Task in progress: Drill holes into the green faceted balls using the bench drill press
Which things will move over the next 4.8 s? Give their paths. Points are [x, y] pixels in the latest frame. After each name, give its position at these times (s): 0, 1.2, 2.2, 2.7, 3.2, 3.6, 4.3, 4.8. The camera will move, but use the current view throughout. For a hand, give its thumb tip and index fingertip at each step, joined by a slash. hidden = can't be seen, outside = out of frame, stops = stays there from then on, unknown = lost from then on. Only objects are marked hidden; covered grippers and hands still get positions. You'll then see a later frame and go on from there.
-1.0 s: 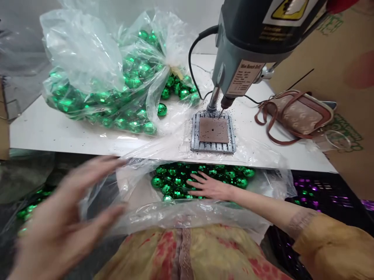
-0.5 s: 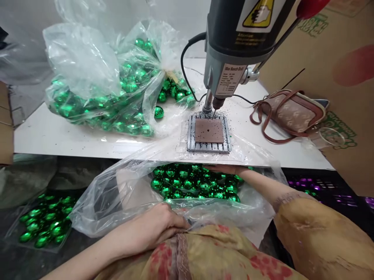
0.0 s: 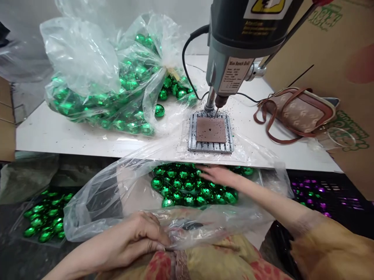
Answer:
green faceted ball: [159, 111] [159, 111] [165, 97] [196, 116] [206, 119] [207, 121] [211, 124] [211, 124]
drill press lever with red knob: [321, 2] [321, 2] [321, 2] [321, 2] outside outside outside [317, 46]
clear plastic bag of green balls: [190, 194] [203, 186] [202, 183] stops
left hand: [163, 246]/[175, 253] [169, 223]/[167, 221] [168, 91]/[166, 87] [194, 105]/[191, 107] [208, 116]/[200, 113] [211, 123]/[205, 115] [216, 130]/[210, 118] [216, 130]/[210, 118]
right hand: [205, 176]/[203, 167] [215, 212]/[213, 212] unknown

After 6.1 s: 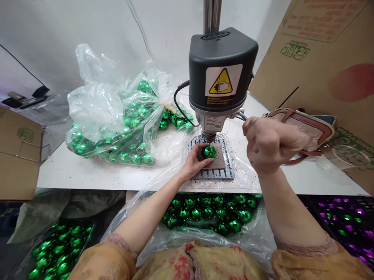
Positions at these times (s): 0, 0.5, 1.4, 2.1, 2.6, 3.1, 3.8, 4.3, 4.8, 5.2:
green faceted ball: [210, 152] [206, 215] hidden hidden hidden hidden hidden hidden hidden hidden
green faceted ball: hidden hidden [178, 131] [202, 148] [206, 151] [210, 152] [210, 152] [210, 152] [210, 153] hidden
drill press lever with red knob: [264, 138] [275, 100] [278, 96] [284, 94] [282, 95] [283, 95] [267, 128] [264, 138] [271, 119] [280, 98]
left hand: [215, 159]/[208, 146] [209, 198]/[205, 180] [182, 130]/[177, 123] [206, 152]/[201, 141] [211, 157]/[205, 144] [216, 157]/[209, 144] [216, 157]/[208, 146] [216, 157]/[208, 146] [217, 156]/[208, 145] [212, 202]/[209, 184]
right hand: [256, 123]/[260, 147] [276, 63]/[270, 107] [277, 63]/[272, 110] [286, 64]/[271, 110] [288, 63]/[271, 110] [287, 64]/[271, 111] [262, 113]/[270, 144] [254, 129]/[266, 148] unknown

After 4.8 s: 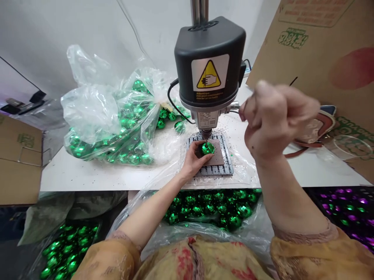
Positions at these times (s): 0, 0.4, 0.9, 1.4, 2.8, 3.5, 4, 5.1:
green faceted ball: [179, 128] [179, 128] [179, 126] [191, 145] [208, 148] [207, 148] [204, 152] hidden
drill press lever with red knob: [264, 110] [272, 86] [272, 83] [273, 81] [264, 120] [255, 136] [276, 81] [273, 83]
left hand: [214, 152]/[205, 141] [210, 198]/[207, 180] [184, 129]/[183, 122] [190, 142]/[189, 140] [212, 153]/[205, 141] [212, 154]/[205, 141] [209, 157]/[200, 147] [173, 121]/[173, 121]

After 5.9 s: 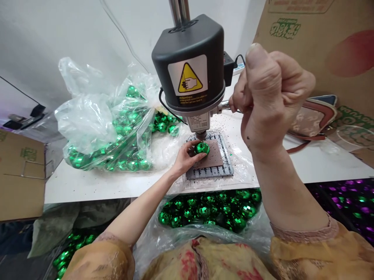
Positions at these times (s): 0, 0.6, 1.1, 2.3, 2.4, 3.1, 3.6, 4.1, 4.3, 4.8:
green faceted ball: [202, 149] [205, 150] [205, 150] [203, 192] [205, 221] hidden hidden hidden hidden hidden
green faceted ball: [174, 131] [174, 131] [174, 131] [174, 131] [174, 131] [173, 142] [168, 138] [196, 149] [199, 150] [205, 151]
drill press lever with red knob: [262, 86] [256, 107] hidden [258, 79] [258, 79] [258, 81] [259, 83] [262, 82] stops
left hand: [206, 153]/[201, 142] [211, 155]/[203, 143] [211, 156]/[204, 143] [210, 187]/[202, 174] [190, 168]/[187, 161] [180, 146]/[179, 136] [165, 133]/[169, 131] [200, 151]/[195, 142] [203, 153]/[198, 142] [213, 155]/[204, 143]
right hand: [253, 46]/[255, 104] [251, 75]/[255, 122] unknown

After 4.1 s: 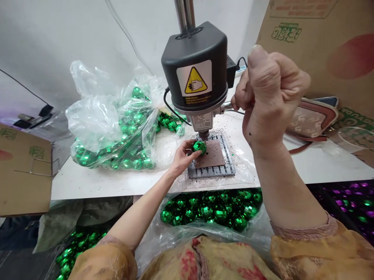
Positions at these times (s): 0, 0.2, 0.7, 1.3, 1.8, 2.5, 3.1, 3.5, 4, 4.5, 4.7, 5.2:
green faceted ball: [199, 147] [202, 149] [208, 149] [208, 151] [207, 150] [204, 194] hidden hidden hidden hidden hidden hidden
green faceted ball: [180, 131] [180, 131] [180, 131] [180, 131] [180, 131] [180, 131] [179, 127] [174, 132] [200, 145] [206, 149] stops
drill press lever with red knob: [261, 84] [262, 83] [261, 83] [256, 119] [253, 133] [259, 87] [258, 89] [259, 90] [262, 90] [262, 92] [262, 93] [256, 117]
left hand: [202, 151]/[197, 141] [205, 152]/[201, 141] [215, 155]/[206, 143] [214, 156]/[206, 143] [215, 156]/[206, 143] [210, 196]/[204, 177] [185, 128]/[180, 125] [167, 127]/[171, 128] [204, 150]/[197, 139] [211, 156]/[204, 143] stops
right hand: [256, 47]/[255, 98] [255, 48]/[254, 100] [256, 48]/[256, 101] [249, 100]/[257, 132] [242, 123]/[256, 142] [248, 53]/[251, 103] [254, 57]/[251, 104] [257, 57]/[249, 105] [256, 60]/[253, 107] [255, 64]/[254, 109] [256, 62]/[254, 110] [251, 95]/[259, 129]

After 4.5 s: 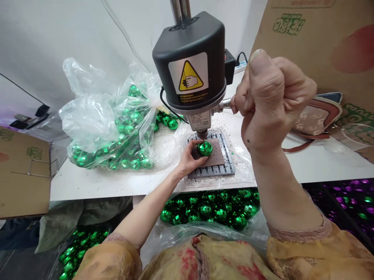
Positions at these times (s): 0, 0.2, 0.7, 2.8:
drill press lever with red knob: [264, 88] [264, 90] [257, 116] [262, 84]
left hand: [210, 156]/[203, 142] [211, 154]/[203, 144] [210, 154]/[203, 143] [178, 120]/[173, 118]
right hand: [256, 55]/[255, 107] [258, 53]/[255, 108] [252, 92]/[260, 129] [254, 49]/[252, 102]

